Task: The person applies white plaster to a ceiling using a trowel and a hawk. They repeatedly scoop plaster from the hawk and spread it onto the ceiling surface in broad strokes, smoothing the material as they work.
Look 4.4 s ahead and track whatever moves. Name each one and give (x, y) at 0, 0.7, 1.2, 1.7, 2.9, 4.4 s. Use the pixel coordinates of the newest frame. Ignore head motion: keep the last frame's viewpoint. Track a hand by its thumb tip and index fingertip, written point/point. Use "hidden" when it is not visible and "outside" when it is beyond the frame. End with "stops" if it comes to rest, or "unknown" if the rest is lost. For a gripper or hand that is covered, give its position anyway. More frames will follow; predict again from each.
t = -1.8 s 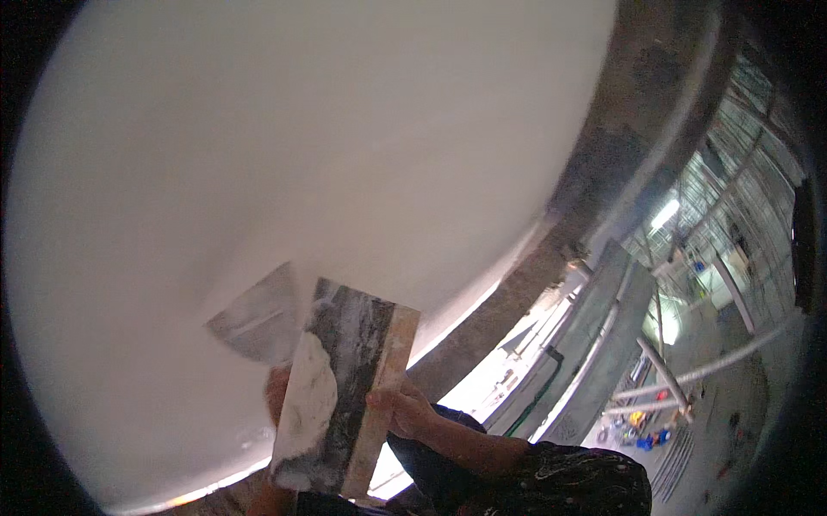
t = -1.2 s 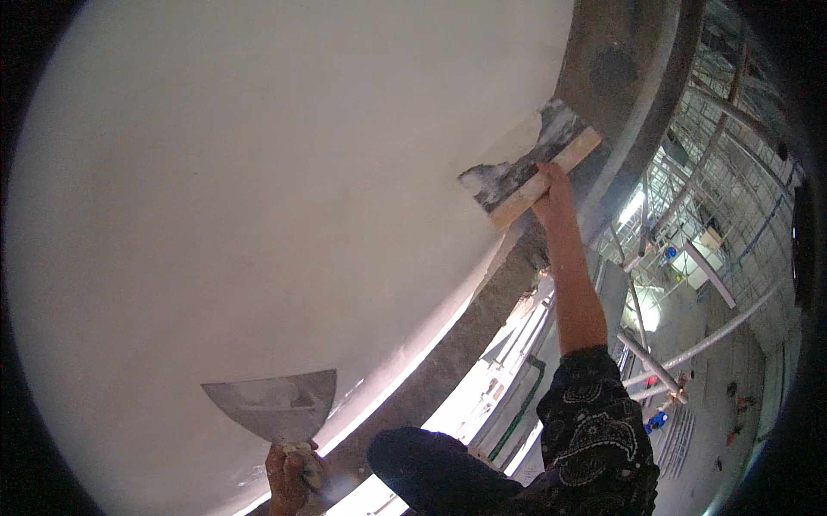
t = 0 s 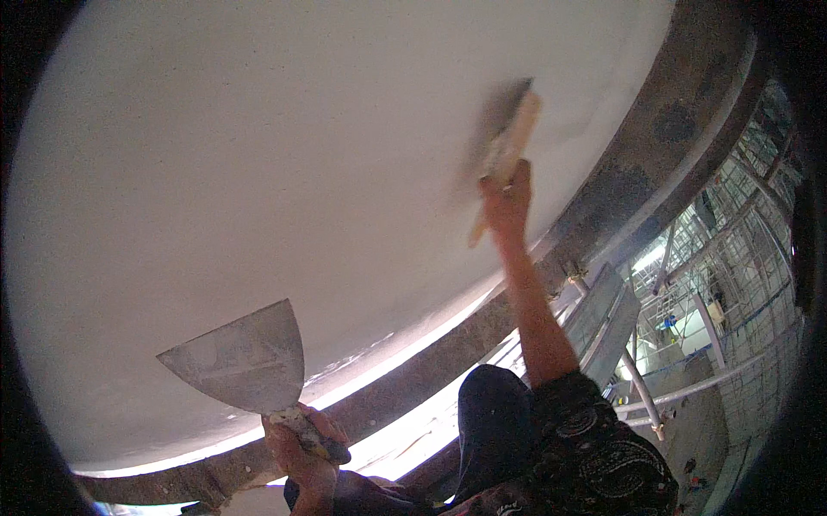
wide plastering blade with wooden grip: (509, 148) (527, 244) (478, 301) (607, 151) (406, 158) (418, 379)
metal putty knife: (252, 368) (340, 339) (388, 328) (360, 323) (272, 402) (363, 365)
left hand: (267, 430)/(291, 404) (322, 398)/(332, 389) (371, 383)/(376, 390) (353, 367)/(357, 368) (260, 438)/(286, 424) (366, 375)/(350, 352)
right hand: (489, 181)/(504, 164) (509, 298)/(501, 262) (460, 379)/(447, 346) (603, 164)/(608, 156) (396, 241)/(424, 164) (467, 358)/(433, 350)

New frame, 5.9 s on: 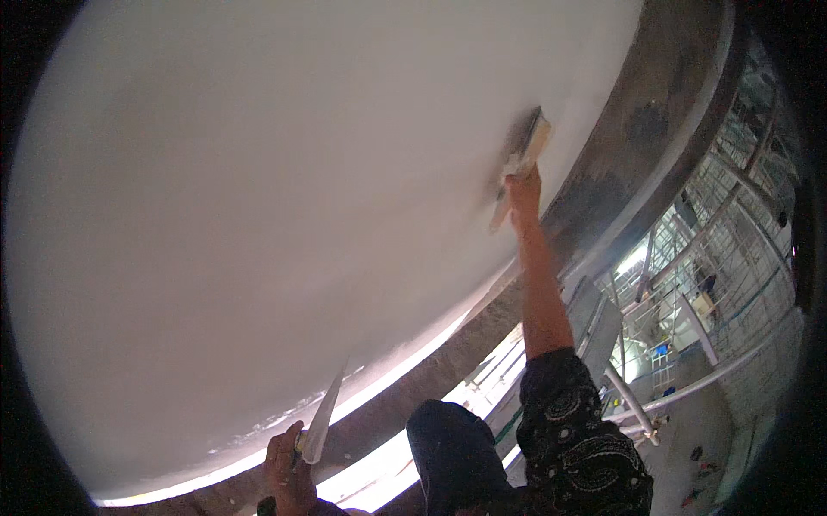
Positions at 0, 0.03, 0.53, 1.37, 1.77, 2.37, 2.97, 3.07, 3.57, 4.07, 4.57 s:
wide plastering blade with wooden grip: (523, 157) (517, 161) (206, 298) (424, 325) (423, 328) (551, 151) (435, 226) (379, 248) (223, 365) (379, 360) (396, 427)
metal putty knife: (322, 419) (323, 424) (211, 466) (280, 420) (266, 397) (263, 409) (248, 452) (229, 456) (194, 479) (279, 414) (321, 366)
left hand: (306, 454)/(296, 428) (305, 456)/(296, 430) (247, 491)/(238, 472) (278, 478)/(291, 462) (314, 451)/(300, 442) (267, 451)/(283, 444) (240, 491)/(258, 471) (229, 495)/(246, 476) (205, 510)/(220, 490) (274, 472)/(287, 465) (329, 423)/(314, 402)
right hand: (506, 180)/(516, 159) (499, 184)/(511, 163) (239, 352)/(240, 288) (426, 395)/(408, 369) (436, 357)/(437, 336) (544, 169)/(554, 147) (411, 273)/(439, 224) (358, 311)/(385, 250) (242, 418)/(241, 367) (385, 425)/(374, 407) (433, 396)/(402, 392)

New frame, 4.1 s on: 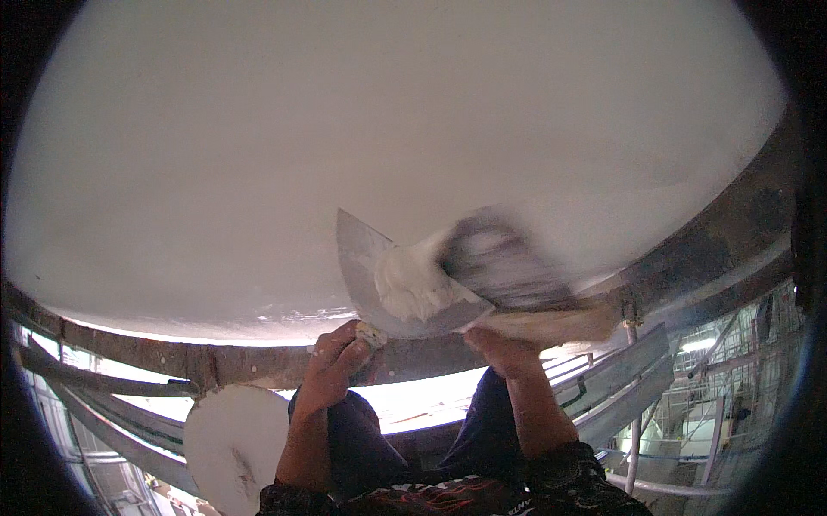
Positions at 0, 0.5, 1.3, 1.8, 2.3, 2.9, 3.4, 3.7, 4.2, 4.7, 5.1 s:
wide plastering blade with wooden grip: (510, 277) (488, 349) (703, 201) (677, 172) (433, 135) (481, 228) (492, 327) (507, 333) (632, 271) (685, 197) (627, 204)
metal putty knife: (398, 286) (454, 262) (473, 281) (455, 318) (289, 308) (317, 285) (428, 284) (444, 261) (473, 279) (417, 294) (367, 328)
left hand: (361, 340)/(373, 341) (432, 318)/(431, 292) (446, 315)/(456, 288) (416, 348)/(425, 316) (305, 352)/(312, 342) (303, 351)/(317, 344) (392, 342)/(408, 341) (421, 320)/(421, 299) (450, 308)/(458, 281) (397, 325)/(400, 294) (355, 344)/(349, 320)
right hand: (483, 341)/(483, 319) (536, 332)/(507, 320) (701, 208)/(703, 205) (664, 180)/(677, 169) (410, 201)/(464, 140) (489, 271)/(481, 256) (470, 343)/(474, 317) (549, 329)/(524, 308) (649, 287)/(645, 282) (675, 204)/(682, 195) (610, 215)/(632, 198)

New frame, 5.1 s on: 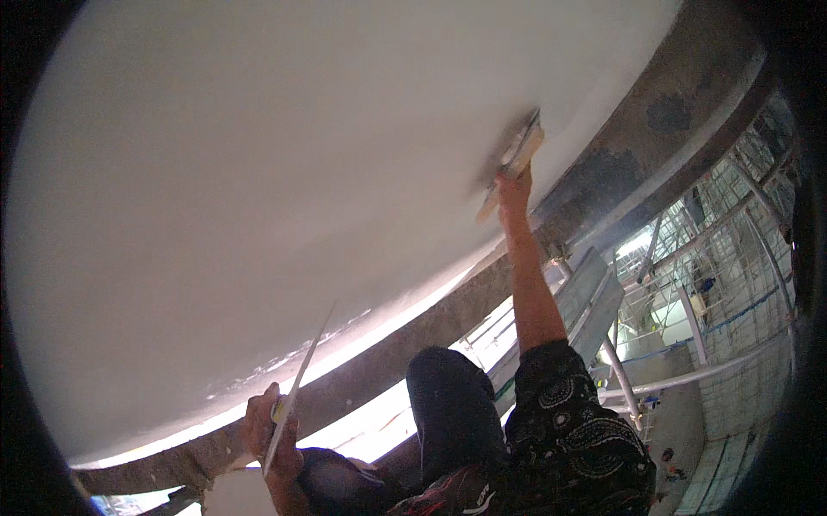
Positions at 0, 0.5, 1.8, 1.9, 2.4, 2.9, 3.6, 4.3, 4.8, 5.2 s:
wide plastering blade with wooden grip: (514, 157) (254, 255) (404, 352) (409, 351) (574, 177) (546, 145) (260, 266) (425, 282) (493, 226) (587, 138)
metal putty knife: (292, 393) (183, 386) (366, 333) (373, 341) (360, 303) (316, 351) (190, 404) (276, 361) (280, 332) (293, 319)
left hand: (288, 416)/(273, 392) (221, 421)/(213, 403) (340, 374)/(327, 341) (353, 364)/(350, 328) (347, 352)/(340, 320) (310, 387)/(299, 356) (219, 431)/(213, 415) (273, 424)/(280, 414) (288, 388)/(298, 380) (301, 368)/(302, 364)
right hand: (499, 175)/(518, 150) (248, 304)/(277, 261) (445, 327)/(412, 316) (444, 335)/(415, 333) (573, 192)/(578, 186) (535, 160)/(548, 142) (258, 309)/(282, 266) (386, 337)/(392, 305) (496, 257)/(495, 245) (577, 148)/(585, 140)

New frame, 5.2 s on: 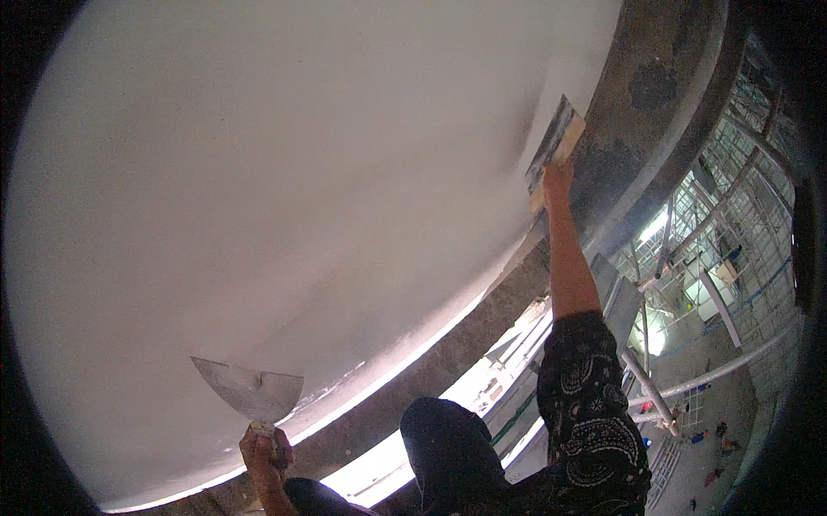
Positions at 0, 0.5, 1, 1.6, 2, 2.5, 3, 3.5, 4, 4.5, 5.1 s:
wide plastering blade with wooden grip: (554, 148) (511, 138) (299, 267) (246, 375) (323, 405) (547, 178) (514, 151) (339, 260) (170, 408) (328, 382) (578, 126)
metal putty knife: (255, 393) (243, 425) (211, 470) (197, 462) (233, 436) (237, 414) (225, 420) (211, 463) (181, 468) (223, 437) (232, 422)
left hand: (261, 434)/(269, 429) (248, 465)/(256, 452) (214, 496)/(226, 479) (205, 494)/(216, 482) (240, 481)/(253, 474) (244, 457)/(255, 451) (228, 465)/(246, 451) (218, 498)/(222, 474) (197, 505)/(206, 483) (229, 485)/(241, 474) (236, 464)/(244, 456)
right hand: (544, 163)/(554, 150) (499, 169)/(507, 138) (299, 332)/(302, 272) (263, 431)/(253, 425) (324, 446)/(302, 430) (540, 201)/(551, 188) (503, 182)/(511, 155) (329, 308)/(345, 254) (207, 438)/(185, 405) (337, 414)/(312, 411) (569, 149)/(581, 134)

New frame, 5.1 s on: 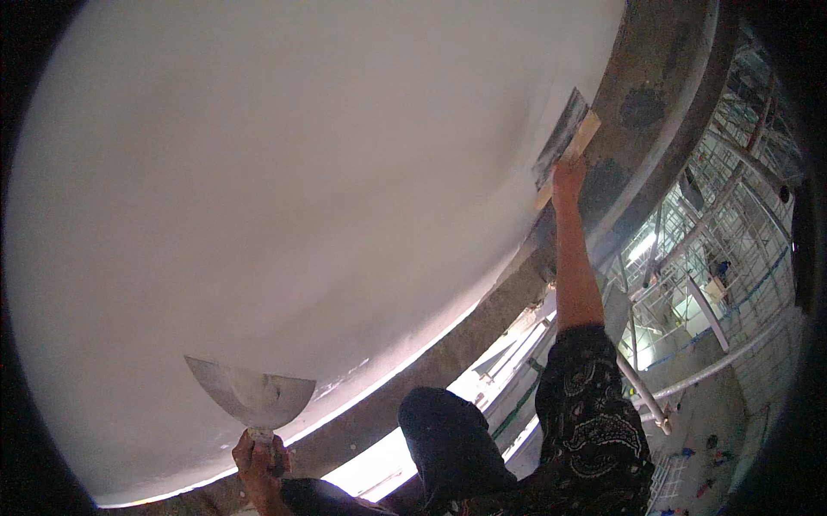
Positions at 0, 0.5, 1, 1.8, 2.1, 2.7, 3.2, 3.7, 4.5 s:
wide plastering blade with wooden grip: (565, 144) (522, 131) (390, 187) (276, 334) (349, 392) (367, 391) (531, 221) (515, 173) (266, 305)
metal putty knife: (255, 397) (249, 408) (228, 441) (216, 424) (238, 409) (329, 381) (323, 376) (285, 401) (224, 447)
left hand: (258, 442)/(263, 436) (261, 451)/(267, 451) (240, 480)/(248, 466) (224, 476)/(236, 461) (245, 460)/(254, 448) (309, 413)/(299, 385) (313, 409)/(306, 382) (284, 436)/(268, 408) (238, 468)/(223, 453)
right hand: (557, 163)/(567, 152) (514, 152)/(523, 128) (373, 248)/(392, 198) (303, 389)/(280, 353) (347, 411)/(338, 388) (407, 389)/(371, 382) (530, 239)/(533, 236) (503, 196)/(511, 178) (266, 341)/(291, 307)

